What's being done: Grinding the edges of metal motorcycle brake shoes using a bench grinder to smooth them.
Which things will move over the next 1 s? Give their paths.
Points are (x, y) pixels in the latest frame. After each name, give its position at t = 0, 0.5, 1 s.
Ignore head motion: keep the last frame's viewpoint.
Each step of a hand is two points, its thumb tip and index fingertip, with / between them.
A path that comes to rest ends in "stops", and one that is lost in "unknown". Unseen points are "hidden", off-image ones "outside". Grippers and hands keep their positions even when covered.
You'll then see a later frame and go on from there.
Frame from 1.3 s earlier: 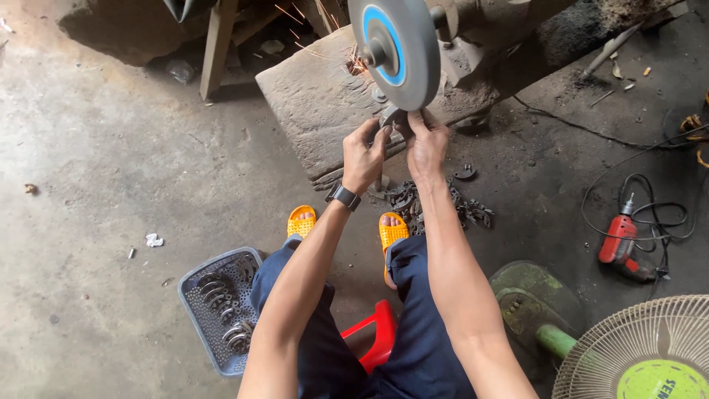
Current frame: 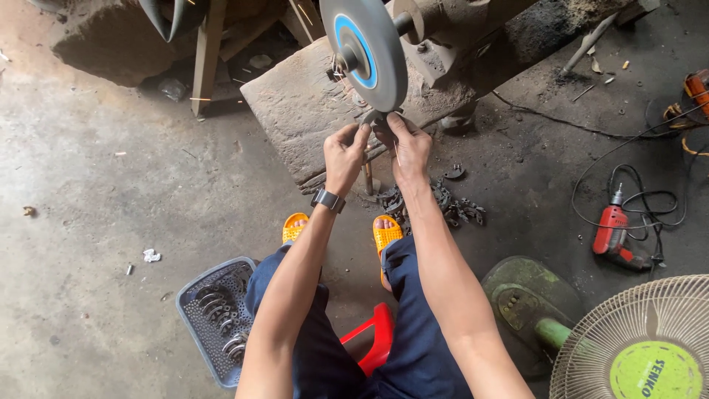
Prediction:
curved metal brake shoe: (378, 121) (362, 126) (383, 117)
left hand: (365, 125)/(370, 128) (357, 144)/(365, 154) (363, 127)/(363, 113)
right hand: (390, 113)/(388, 114) (374, 117)/(371, 117) (393, 121)/(392, 117)

